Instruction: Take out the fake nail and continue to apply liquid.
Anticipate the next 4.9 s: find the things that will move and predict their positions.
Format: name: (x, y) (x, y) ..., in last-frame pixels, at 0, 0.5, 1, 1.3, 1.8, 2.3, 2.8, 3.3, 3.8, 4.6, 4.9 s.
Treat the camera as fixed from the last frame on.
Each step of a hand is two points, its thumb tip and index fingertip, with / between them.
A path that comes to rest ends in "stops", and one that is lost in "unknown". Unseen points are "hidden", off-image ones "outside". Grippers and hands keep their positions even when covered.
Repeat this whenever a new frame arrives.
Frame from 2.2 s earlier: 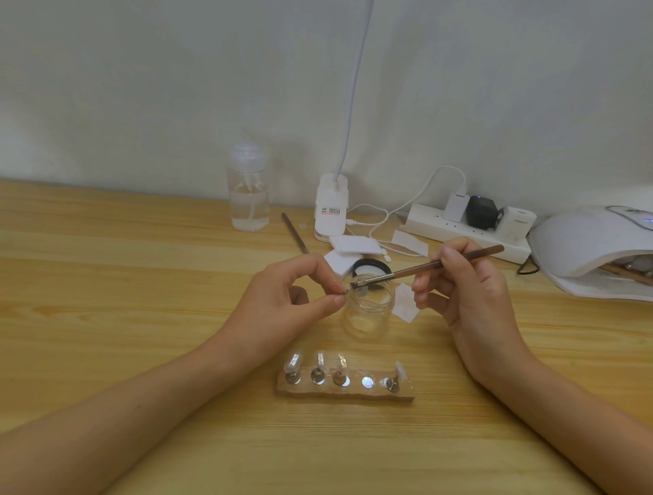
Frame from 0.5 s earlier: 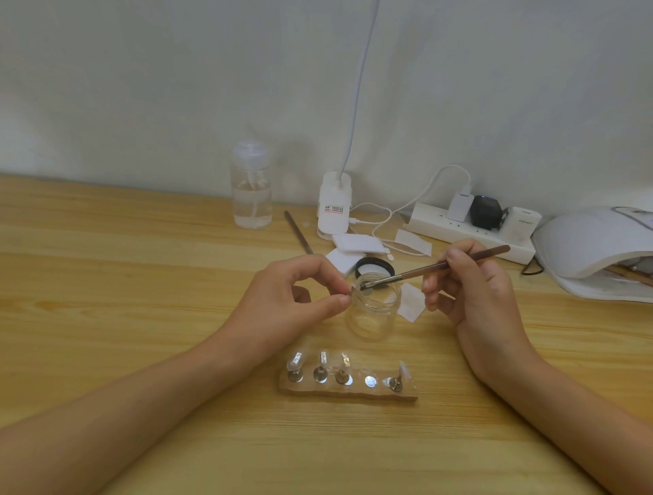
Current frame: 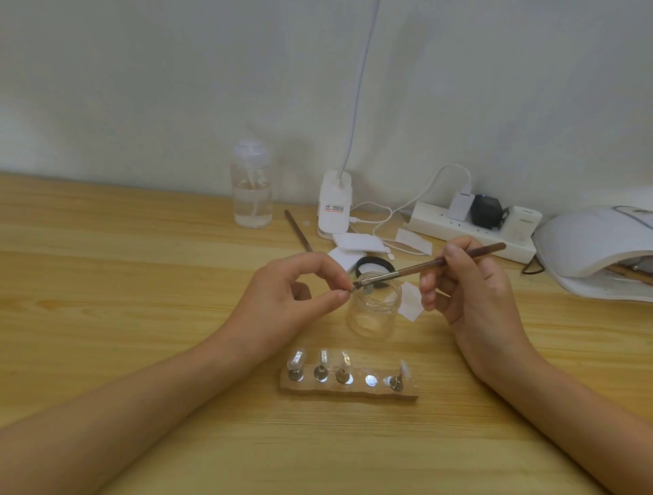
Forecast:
brown-handled nail brush: (430, 265) (436, 263) (437, 266) (440, 265) (436, 266) (478, 261) (497, 270) (488, 265) (484, 265) (477, 265) (476, 264)
clear fake nail on metal peg: (356, 286) (359, 286) (359, 287) (358, 287) (357, 287) (358, 287) (358, 287) (327, 256) (390, 358) (377, 368) (375, 372)
left hand: (349, 297)/(349, 292) (349, 298)/(350, 294) (350, 298)/(350, 294) (348, 298)/(349, 293) (350, 297)/(350, 294) (348, 298)/(349, 295) (350, 296)/(353, 293) (344, 272)/(329, 263) (402, 382)/(394, 370) (408, 382)/(397, 361) (411, 387)/(406, 378)
right hand: (448, 244)/(440, 258) (450, 241)/(445, 257) (451, 244)/(445, 259) (454, 244)/(448, 258) (451, 241)/(445, 257) (489, 240)/(489, 255) (502, 255)/(501, 259) (495, 254)/(499, 257) (493, 253)/(493, 255) (486, 249)/(488, 253) (485, 247)/(486, 253)

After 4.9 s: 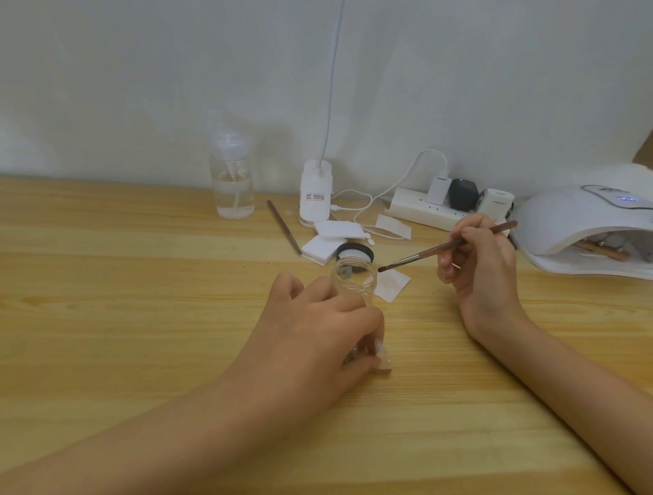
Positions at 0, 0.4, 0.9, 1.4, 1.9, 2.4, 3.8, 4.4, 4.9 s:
brown-handled nail brush: (448, 246) (445, 241) (394, 248) (418, 249) (416, 249) (423, 248) (412, 245) stops
clear fake nail on metal peg: (380, 350) (354, 269) (325, 261) (327, 259) (334, 271) stops
left hand: (384, 361)/(379, 354) (372, 287)/(361, 280) (323, 272)/(322, 268) (323, 264)/(322, 261) (327, 279)/(327, 271) (329, 274)/(325, 269) (326, 277)/(321, 273) stops
right hand: (456, 230)/(455, 235) (456, 224)/(453, 234) (391, 227)/(391, 244) (432, 227)/(426, 242) (427, 231)/(428, 242) (435, 228)/(435, 239) (426, 229)/(424, 241) stops

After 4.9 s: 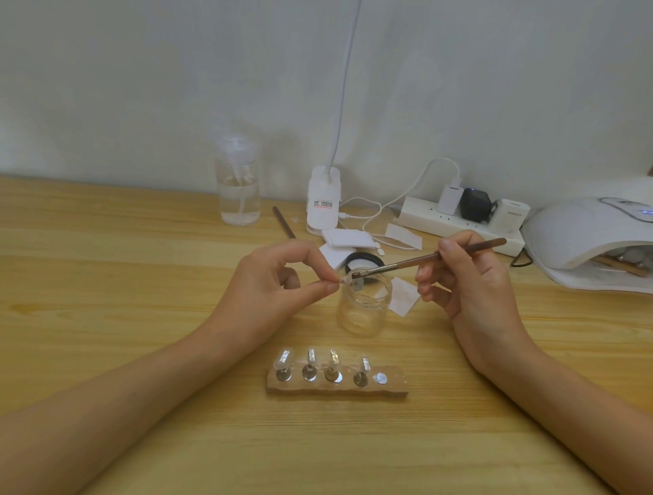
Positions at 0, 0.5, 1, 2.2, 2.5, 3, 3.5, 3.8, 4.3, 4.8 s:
brown-handled nail brush: (428, 258) (425, 258) (425, 257) (425, 259) (429, 258) (472, 258) (488, 260) (511, 236) (450, 237) (430, 256)
left hand: (335, 289)/(328, 284) (338, 287)/(339, 284) stops
right hand: (445, 240)/(439, 252) (441, 240)/(437, 253) (444, 237)/(439, 253) (442, 239)/(437, 252) (444, 237)/(440, 251) (478, 236)/(484, 251) (488, 251)/(487, 252) (515, 222)/(513, 227) (461, 219)/(461, 239) (447, 237)/(440, 253)

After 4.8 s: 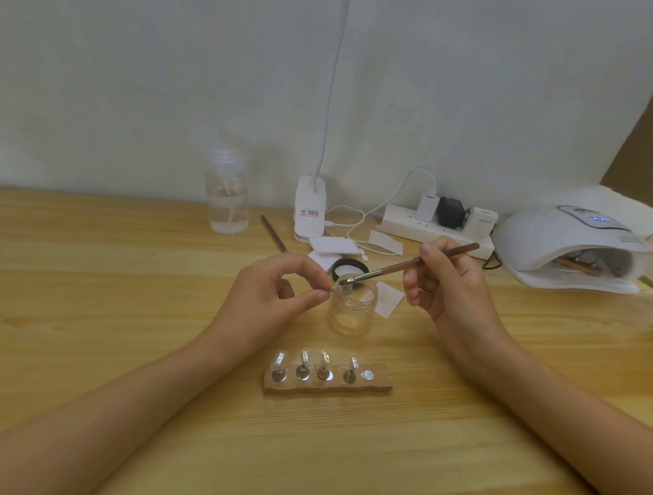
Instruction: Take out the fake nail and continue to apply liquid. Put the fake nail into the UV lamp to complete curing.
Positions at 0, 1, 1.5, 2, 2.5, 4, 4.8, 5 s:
brown-handled nail brush: (409, 264) (463, 266) (441, 319) (438, 353) stops
clear fake nail on metal peg: (351, 371) (351, 371) (351, 371) (351, 371) (351, 371) (447, 344) (561, 302) (561, 302)
clear fake nail on metal peg: (337, 288) (338, 289) (335, 284) (333, 282) (314, 269) (471, 345) (582, 305) (582, 305)
wooden nail tip stand: (328, 378) (328, 378) (328, 378) (328, 378) (328, 378) (420, 346) (545, 304) (545, 304)
wooden nail tip stand: (578, 265) (578, 265) (578, 265) (578, 265) (578, 265) (578, 265) (578, 265) (592, 270)
left hand: (328, 297)/(330, 291) (328, 296)/(330, 291) (327, 290)/(328, 286) (331, 286)/(328, 281) (315, 275)/(301, 266) (296, 240)/(297, 283) (528, 324)/(496, 277) (529, 322)/(499, 281)
right hand: (424, 245)/(419, 260) (461, 252)/(461, 258) (440, 327)/(422, 316) (440, 321)/(411, 309) (311, 281)/(313, 268) (459, 366)/(457, 345) (610, 297)/(605, 280) (592, 277)/(597, 269)

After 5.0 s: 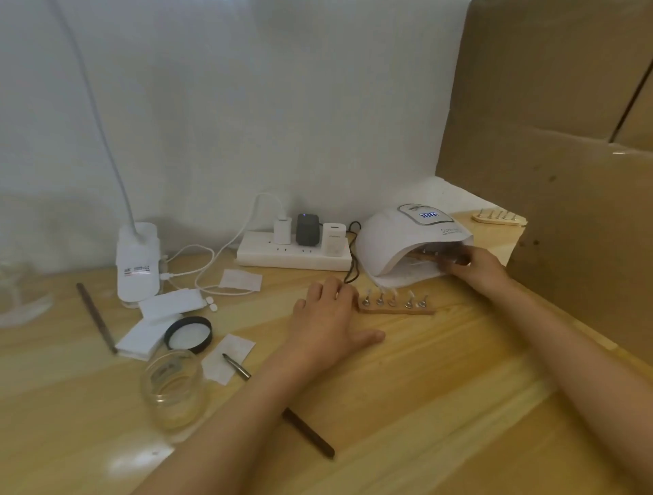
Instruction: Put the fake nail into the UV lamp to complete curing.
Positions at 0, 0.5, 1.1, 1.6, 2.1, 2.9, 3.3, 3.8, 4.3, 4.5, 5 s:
wooden nail tip stand: (395, 307) (395, 307) (395, 307) (395, 307) (395, 307) (431, 257) (432, 253) (422, 256) stops
wooden nail tip stand: (437, 257) (483, 285) (494, 265) (495, 263) hidden hidden hidden hidden hidden hidden hidden
right hand: (438, 264)/(442, 254) (504, 310)/(510, 302) (483, 274)/(504, 289) (483, 275)/(480, 276) (446, 304)/(439, 290) (443, 261)/(446, 253) (451, 262)/(443, 259) (437, 273)/(426, 250) (437, 214)/(424, 203) (434, 212)/(420, 204) (428, 225)/(414, 206)

